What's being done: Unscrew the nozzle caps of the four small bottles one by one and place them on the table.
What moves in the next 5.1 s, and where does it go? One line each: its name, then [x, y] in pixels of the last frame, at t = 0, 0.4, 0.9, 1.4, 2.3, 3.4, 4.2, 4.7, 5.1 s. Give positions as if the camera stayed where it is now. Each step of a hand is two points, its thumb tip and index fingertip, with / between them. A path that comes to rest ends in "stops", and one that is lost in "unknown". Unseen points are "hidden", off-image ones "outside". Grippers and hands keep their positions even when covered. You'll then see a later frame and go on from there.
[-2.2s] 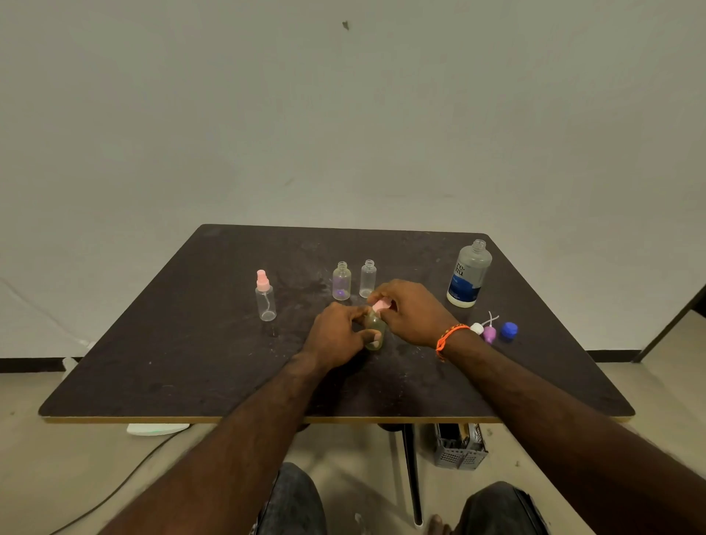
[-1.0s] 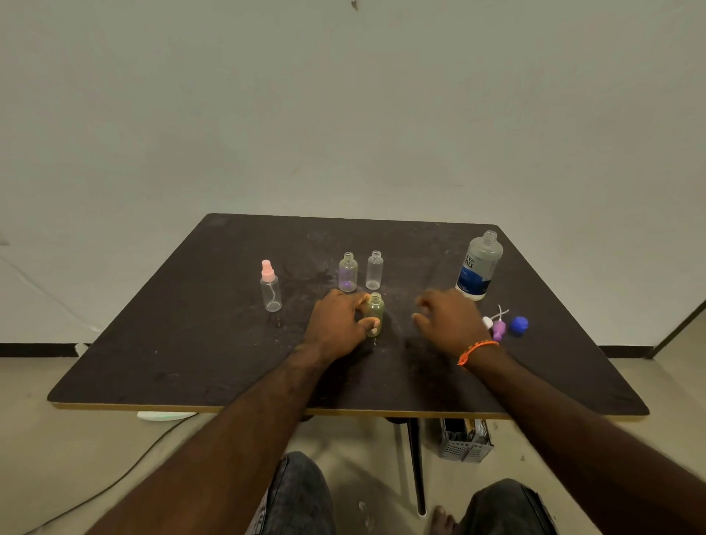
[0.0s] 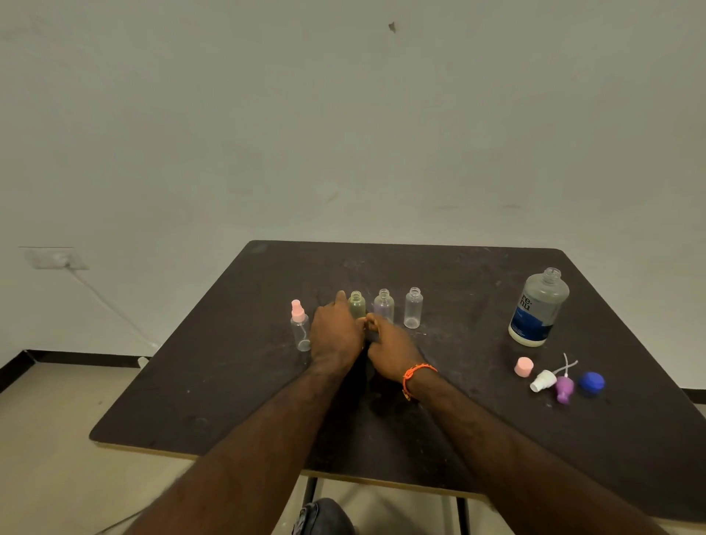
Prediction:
small clear bottle: [301, 333] [303, 334] [305, 334] [402, 375] [419, 375] stops
pink spray nozzle: [298, 311] [300, 311] [303, 311] [406, 348] [422, 349] [421, 349] [422, 344] [488, 289] [489, 368]
left hand: [358, 312]/[346, 300] [327, 308]/[308, 291] [315, 335]/[307, 321] [410, 376]/[405, 363] [425, 379]/[420, 366] [426, 379]/[418, 368] [424, 379]/[417, 372] [425, 379]/[424, 364] [425, 380]/[424, 368]
right hand: [379, 350]/[356, 331] [375, 355]/[361, 338] [334, 349]/[326, 314] [406, 364]/[406, 353] [422, 361]/[417, 337] [426, 359]/[407, 335] [414, 350]/[420, 339] [488, 296]/[484, 293] [493, 377]/[489, 363]

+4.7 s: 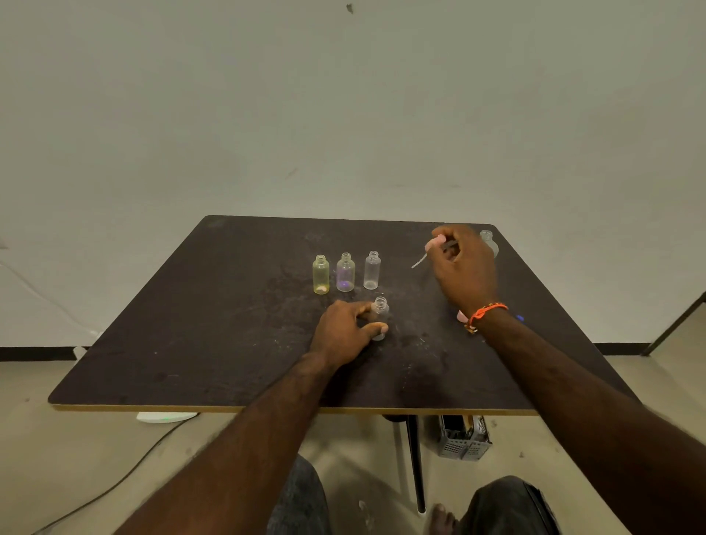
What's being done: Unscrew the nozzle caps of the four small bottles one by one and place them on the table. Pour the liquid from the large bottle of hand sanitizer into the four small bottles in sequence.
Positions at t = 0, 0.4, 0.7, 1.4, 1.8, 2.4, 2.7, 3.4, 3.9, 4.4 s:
small clear bottle: [378, 319] [378, 319] [378, 319] [378, 318] [328, 312] [322, 300] stops
pink spray nozzle: [436, 243] [436, 317] [434, 317] [434, 318] [443, 315] stops
large sanitizer bottle with blue label: [489, 247] [489, 247] [489, 247] [489, 247] [489, 247] [489, 247] [489, 247] [481, 259] [439, 266] [406, 305]
left hand: [384, 325]/[382, 313] [384, 325]/[383, 316] [384, 325]/[382, 312] [383, 325]/[379, 314] [334, 321]/[330, 310] [361, 298]/[322, 243] [439, 269]/[420, 219] [476, 276]/[469, 247] [441, 283]/[425, 252] [410, 320]/[387, 289]
right hand: [436, 247]/[433, 245] [440, 323]/[436, 312] [440, 323]/[433, 308] [435, 324]/[429, 306] [361, 336]/[349, 299] [394, 308]/[388, 278] [480, 275]/[496, 242] [469, 257]/[482, 242] [425, 263]/[437, 243] [395, 300]/[408, 276]

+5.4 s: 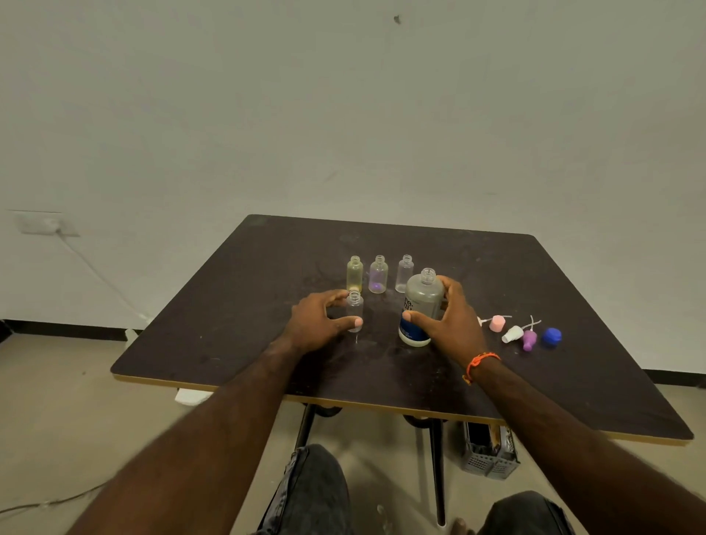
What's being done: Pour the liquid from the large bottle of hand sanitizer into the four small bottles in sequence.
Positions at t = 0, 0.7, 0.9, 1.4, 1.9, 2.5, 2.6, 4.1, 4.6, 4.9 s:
small clear bottle: [354, 311] [364, 313] [365, 314] [368, 315] stops
large sanitizer bottle with blue label: [420, 308] [407, 303] [408, 305] [413, 308] stops
left hand: [364, 323]/[349, 294] [370, 323]/[369, 302] [370, 323]/[369, 304] [374, 324]/[372, 301] [374, 326]/[371, 300] [375, 326]/[372, 299] [376, 327]/[373, 300] stops
right hand: [405, 314]/[435, 279] [401, 320]/[395, 281] [406, 320]/[396, 282] [413, 324]/[398, 285] [416, 324]/[399, 285] [419, 324]/[401, 284] [418, 324]/[401, 284] stops

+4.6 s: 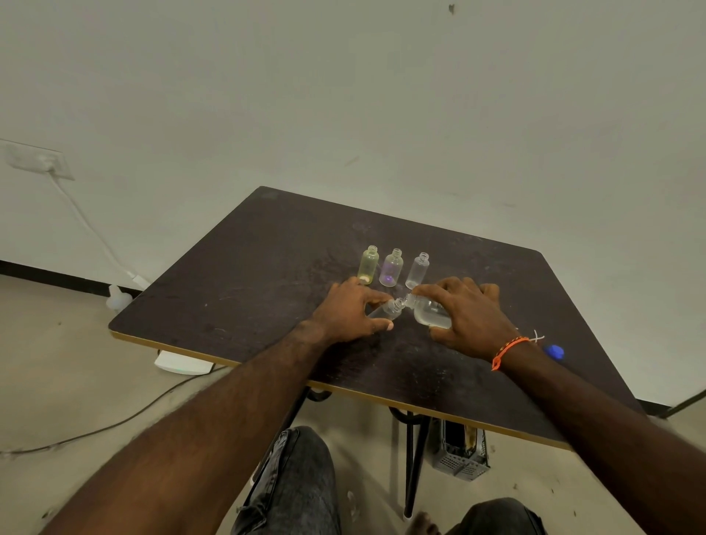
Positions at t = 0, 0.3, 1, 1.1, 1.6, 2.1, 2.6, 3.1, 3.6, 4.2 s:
small yellow-tinted bottle: [368, 265] [368, 265] [368, 265] [368, 265] [368, 265] [368, 265] [373, 267] [383, 302] [384, 308] [386, 310]
small clear bottle: [385, 312] [385, 312] [355, 294] [350, 287] [335, 259] stops
left hand: [391, 321]/[392, 294] [392, 320]/[392, 296] [364, 301]/[361, 279] [358, 295]/[352, 273] [341, 265]/[336, 251] [373, 259]/[358, 240] [384, 270]/[366, 261] [391, 308]/[382, 291] [393, 315]/[386, 292] [394, 315]/[393, 289]
right hand: [429, 327]/[418, 285] [429, 325]/[421, 283] [420, 313]/[443, 275] [421, 314]/[444, 276] [421, 316]/[443, 277] [421, 316]/[445, 276] [421, 315]/[445, 277] [421, 312]/[445, 276] [429, 319]/[443, 275] [435, 326]/[433, 275]

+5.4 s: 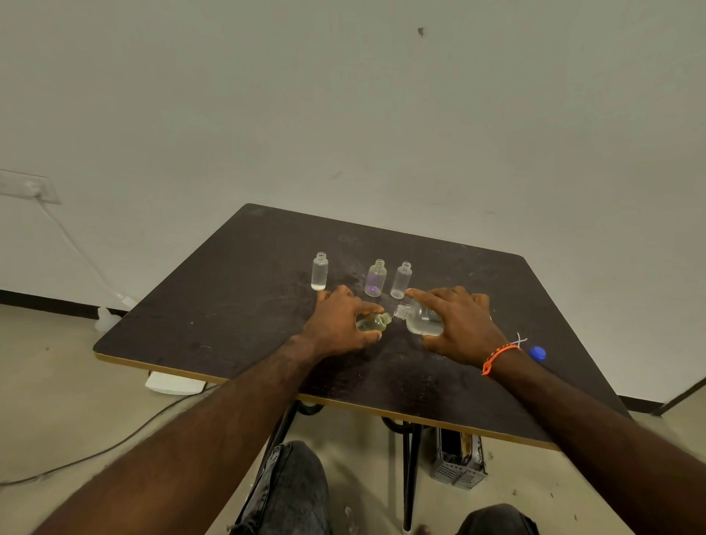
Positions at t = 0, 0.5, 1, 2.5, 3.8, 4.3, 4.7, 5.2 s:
small yellow-tinted bottle: [373, 323] [375, 323] [376, 323] [369, 322] [357, 274] hidden hidden hidden
small purple-tinted bottle: [375, 278] [375, 278] [375, 278] [375, 278] [375, 278] [375, 278] [377, 278] [381, 294]
left hand: [380, 330]/[380, 302] [382, 331]/[382, 303] [382, 330]/[384, 303] [377, 323]/[369, 299] [358, 275]/[347, 272] [379, 273]/[365, 254] [386, 281]/[366, 269] [389, 297]/[377, 282]
right hand: [419, 334]/[411, 284] [419, 335]/[413, 285] [421, 335]/[414, 285] [401, 329]/[423, 289] [407, 326]/[430, 287] stops

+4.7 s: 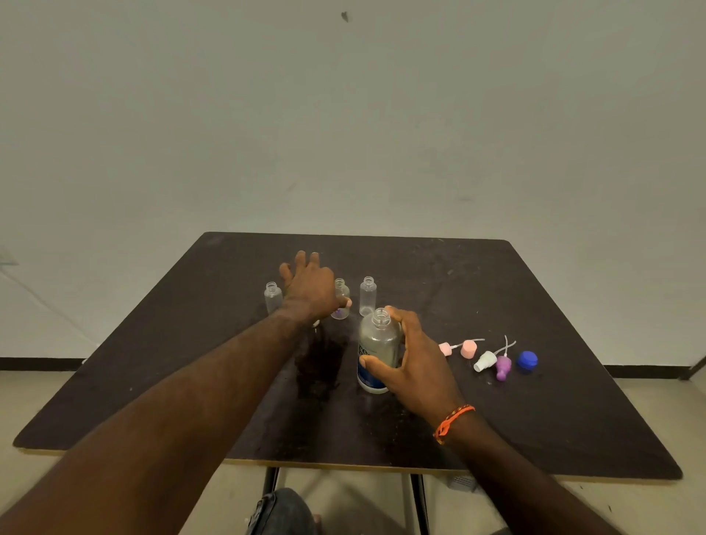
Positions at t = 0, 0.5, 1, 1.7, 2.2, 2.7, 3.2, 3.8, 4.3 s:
small purple-tinted bottle: [341, 299] [340, 320] [316, 365] [319, 360] [320, 364] [323, 364] [326, 364] stops
left hand: [349, 302]/[327, 290] [348, 325]/[335, 307] [320, 370]/[313, 343] [325, 371]/[321, 333] [323, 377]/[324, 337] [326, 378]/[329, 339] stops
right hand: [364, 359]/[387, 310] [362, 360]/[386, 311] [358, 360]/[385, 311] [368, 367]/[366, 311] [369, 370]/[360, 313] [374, 370]/[361, 312] stops

